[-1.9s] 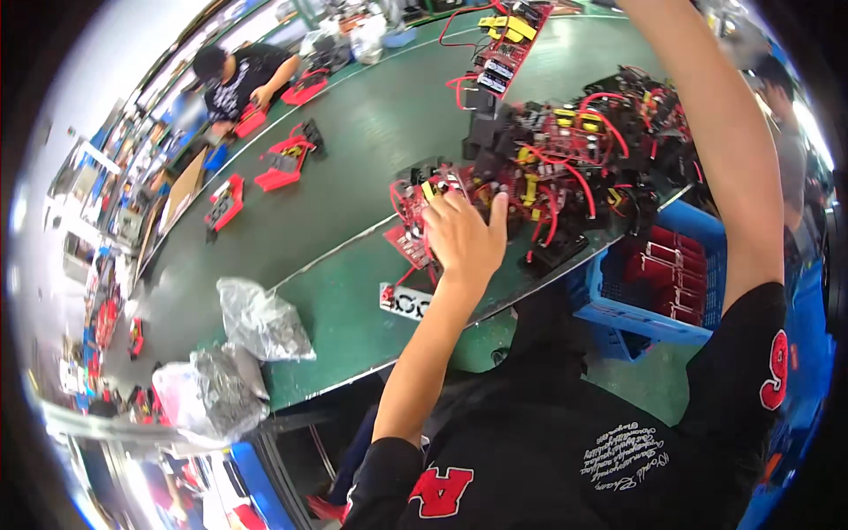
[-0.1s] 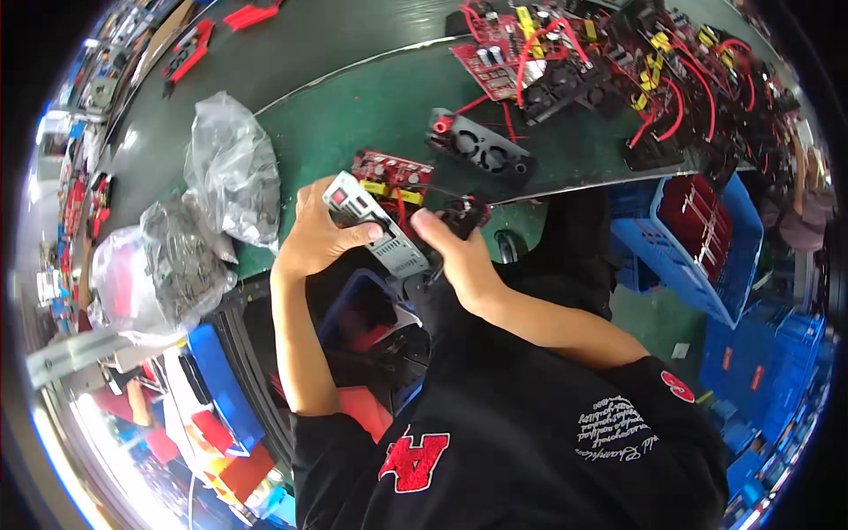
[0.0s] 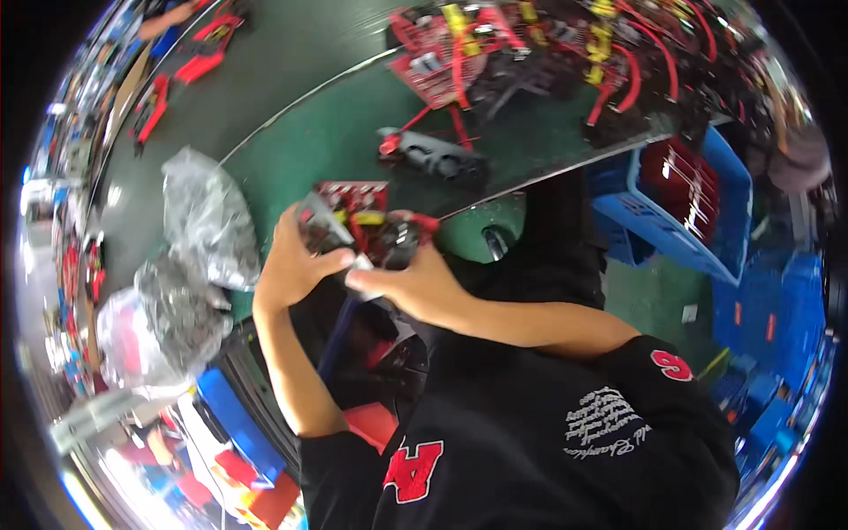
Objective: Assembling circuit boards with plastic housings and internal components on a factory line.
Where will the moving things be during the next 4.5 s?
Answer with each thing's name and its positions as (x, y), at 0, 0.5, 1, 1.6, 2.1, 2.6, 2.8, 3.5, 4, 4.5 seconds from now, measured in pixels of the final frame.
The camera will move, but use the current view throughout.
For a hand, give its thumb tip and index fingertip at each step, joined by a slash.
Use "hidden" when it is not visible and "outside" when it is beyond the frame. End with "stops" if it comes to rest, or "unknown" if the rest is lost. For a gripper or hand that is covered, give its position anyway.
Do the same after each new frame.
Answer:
red circuit board assembly with black end panels: (355, 215) (349, 255) (665, 233) (693, 268) (685, 289) (670, 267) (677, 253) (526, 269) (526, 270) (535, 251)
red ribbed housing shell: hidden hidden (733, 206) (654, 152) (683, 178) (608, 260) (425, 208) (297, 189) (309, 172) (307, 172)
left hand: (356, 254)/(310, 200) (287, 275)/(298, 255) (698, 271)/(626, 198) (655, 175)/(632, 149) (673, 162)/(661, 148) (558, 263)/(549, 251) (353, 304)/(355, 296) (280, 246)/(246, 248) (292, 170)/(268, 181) (288, 197)/(286, 216)
right hand: (358, 270)/(359, 231) (383, 303)/(382, 236) (673, 300)/(659, 232) (718, 305)/(713, 289) (709, 302)/(701, 289) (695, 247)/(690, 248) (703, 244)/(694, 242) (607, 245)/(562, 218) (603, 241)/(557, 217) (578, 191)/(566, 204)

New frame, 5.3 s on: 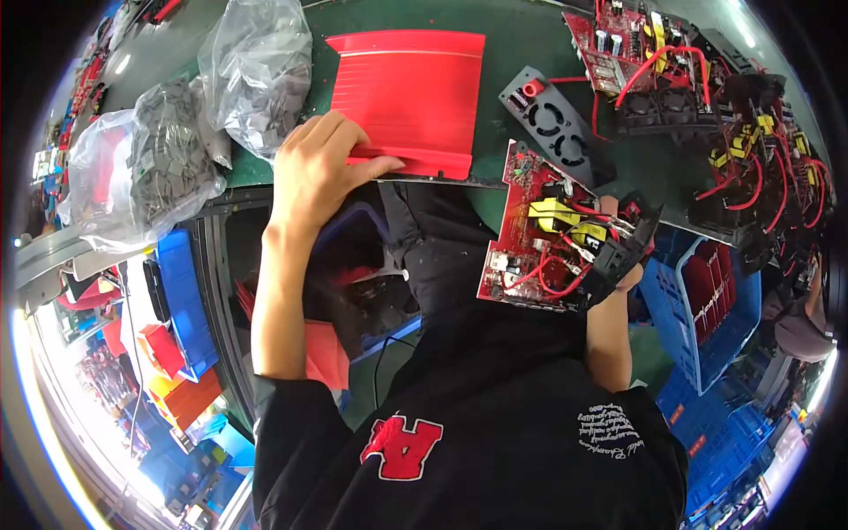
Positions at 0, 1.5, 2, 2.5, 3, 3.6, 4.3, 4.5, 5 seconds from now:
red circuit board assembly with black end panels: (550, 228) (509, 266) (499, 263) (505, 265) (535, 286) (621, 326) (516, 247) (471, 199) (466, 194)
red ribbed housing shell: (405, 103) (401, 117) (402, 120) (404, 122) (393, 113) (396, 135) (370, 127) (363, 126) (357, 126)
left hand: (397, 162)/(365, 143) (385, 62)/(391, 44) (379, 61)/(387, 45) (350, 67)/(353, 51) (369, 199)/(372, 173) (360, 215)/(342, 188) (341, 154)/(316, 159) (313, 136)/(309, 145) (302, 139)/(296, 147)
right hand: (625, 272)/(618, 221) (591, 303)/(568, 250) (587, 305)/(560, 243) (584, 302)/(563, 248) (614, 312)/(603, 258) (654, 305)/(620, 297) (576, 299)/(583, 253) (536, 283)/(543, 225) (522, 266)/(530, 204)

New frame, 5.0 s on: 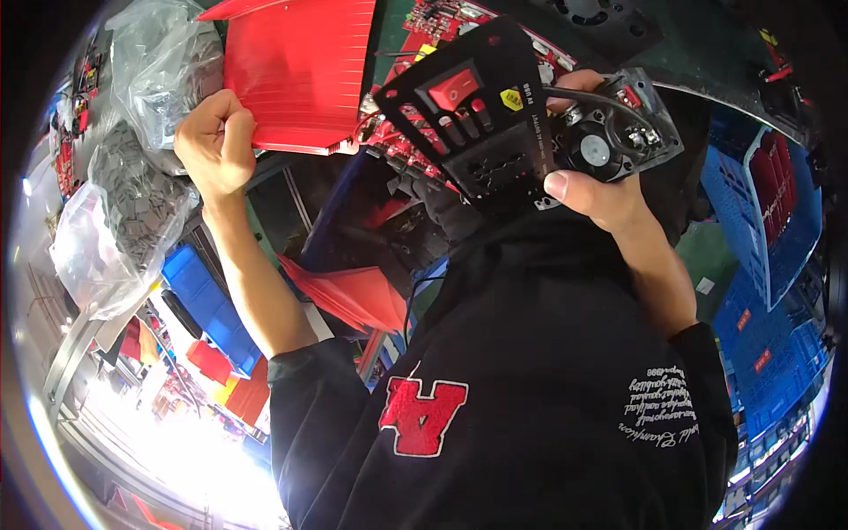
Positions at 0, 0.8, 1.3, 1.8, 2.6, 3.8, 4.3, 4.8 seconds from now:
red circuit board assembly with black end panels: (450, 99) (444, 105) (420, 120) (404, 134) (392, 83) (342, 25) hidden hidden
red ribbed housing shell: (297, 69) (298, 77) (290, 99) (278, 115) (310, 83) (329, 40) hidden hidden
left hand: (241, 113)/(239, 123) (239, 110)/(238, 121) (248, 124)/(237, 138) (247, 133)/(235, 144) (257, 119)/(248, 128) (313, 43)/(360, 71) unknown
right hand: (556, 182)/(548, 92) (552, 175)/(542, 85) (539, 172)/(522, 94) (541, 174)/(514, 99) (405, 107)/(401, 68) (584, 128)/(600, 64) (712, 127)/(727, 107) (718, 164)/(729, 150)

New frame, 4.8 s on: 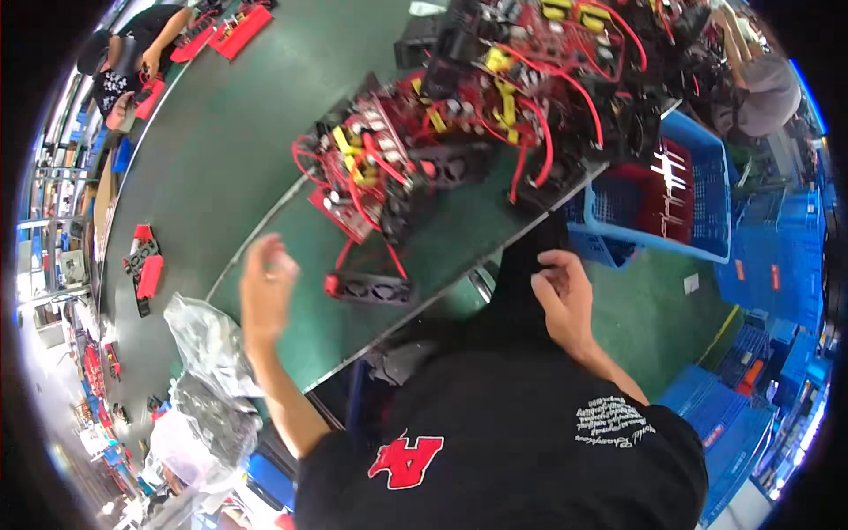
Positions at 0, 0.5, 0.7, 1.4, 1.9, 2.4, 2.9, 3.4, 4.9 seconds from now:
red circuit board assembly with black end panels: (358, 156) (358, 156) (360, 182) (215, 319) (300, 348) (316, 339) (370, 365) (625, 315) (452, 342)
red ribbed housing shell: hidden hidden hidden hidden hidden hidden hidden (677, 187) (319, 345)
black twin-fan end plate with red terminal: (370, 288) (416, 315) (419, 299) (400, 299) stops
left hand: (301, 258)/(278, 233) (400, 304)/(379, 299) (398, 287)/(379, 282) (247, 316)/(247, 277) (300, 395)/(296, 379) (296, 340)/(288, 334) (397, 378)/(367, 337) (636, 234)/(627, 232) (365, 372)/(363, 367)
right hand: (540, 279)/(546, 259) (416, 269)/(450, 202) (399, 183)/(431, 147) (168, 240)/(122, 180) (321, 333)/(304, 285) (320, 366)/(315, 334) (443, 401)/(406, 347) (649, 312)/(644, 302) (536, 330)/(484, 298)

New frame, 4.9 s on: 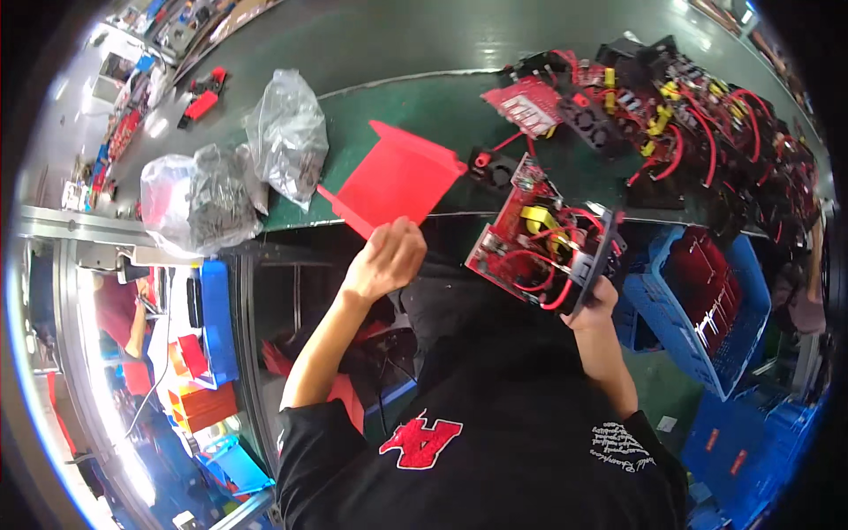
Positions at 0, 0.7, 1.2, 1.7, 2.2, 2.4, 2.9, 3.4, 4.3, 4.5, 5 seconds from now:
red circuit board assembly with black end panels: (537, 238) (507, 153) (506, 191) (512, 203) (516, 217) (502, 226) (510, 232) (489, 224) (452, 221) (447, 220) (447, 213)
red ribbed housing shell: (394, 183) (388, 175) (391, 177) (391, 176) (398, 176) (398, 176) (391, 159) (390, 171) (377, 185) stops
left hand: (411, 238)/(415, 230) (354, 204)/(335, 193) (345, 186)/(331, 205) (344, 182)/(320, 183) (330, 129)/(325, 123) (401, 134)/(407, 115) (375, 112)/(371, 105) (389, 190)/(377, 200) (360, 206)/(349, 211) stops
right hand: (602, 284)/(574, 232) (532, 210)/(538, 170) (518, 260)/(527, 226) (521, 275)/(528, 239) (525, 287)/(535, 250) (518, 292)/(530, 257) (528, 285)/(547, 246) (501, 295)/(516, 250) (461, 270)/(471, 235) (460, 272)/(467, 239) (454, 264)/(461, 229)

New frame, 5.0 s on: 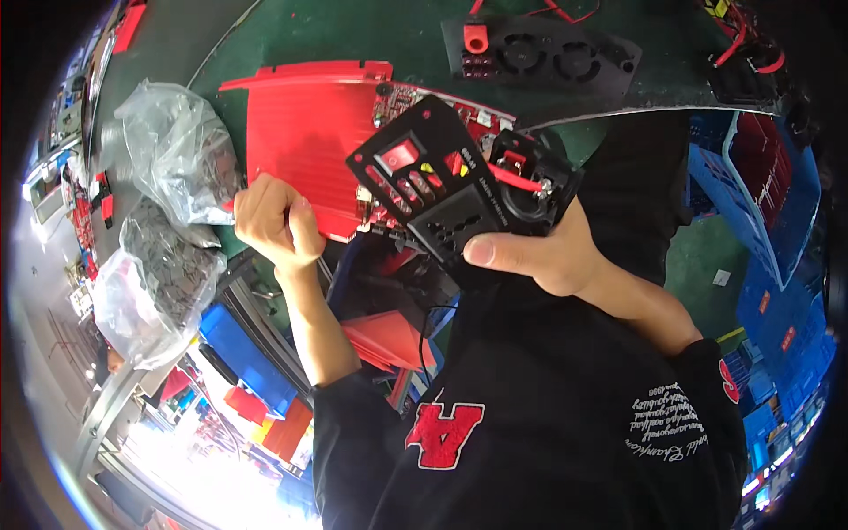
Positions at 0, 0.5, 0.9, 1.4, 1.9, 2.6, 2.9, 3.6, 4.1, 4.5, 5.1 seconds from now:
red circuit board assembly with black end panels: (431, 166) (421, 182) (414, 184) (428, 179) (415, 179) (398, 149) (387, 142) (270, 110) (241, 156) (216, 140) (207, 153)
red ribbed housing shell: (310, 146) (308, 147) (304, 146) (312, 144) (306, 140) (288, 154) (278, 159) (300, 175) (296, 182) (276, 115) (269, 131)
left hand: (308, 196)/(295, 209) (310, 201)/(293, 217) (316, 214)/(293, 222) (314, 208)/(295, 218) (310, 207)/(293, 217) (310, 197)/(294, 178) (307, 197)/(283, 170) (268, 173)/(259, 157) (248, 178)/(240, 143) (241, 169)/(208, 150) (255, 216)/(240, 202)
right hand: (474, 253)/(464, 180) (473, 263)/(463, 176) (472, 277)/(450, 179) (490, 263)/(459, 173) (453, 269)/(434, 175) (406, 214)/(409, 181) (384, 172)/(387, 151) (294, 119)/(319, 100) (339, 154)/(339, 135) (320, 243)/(318, 162) (313, 267)/(298, 169)

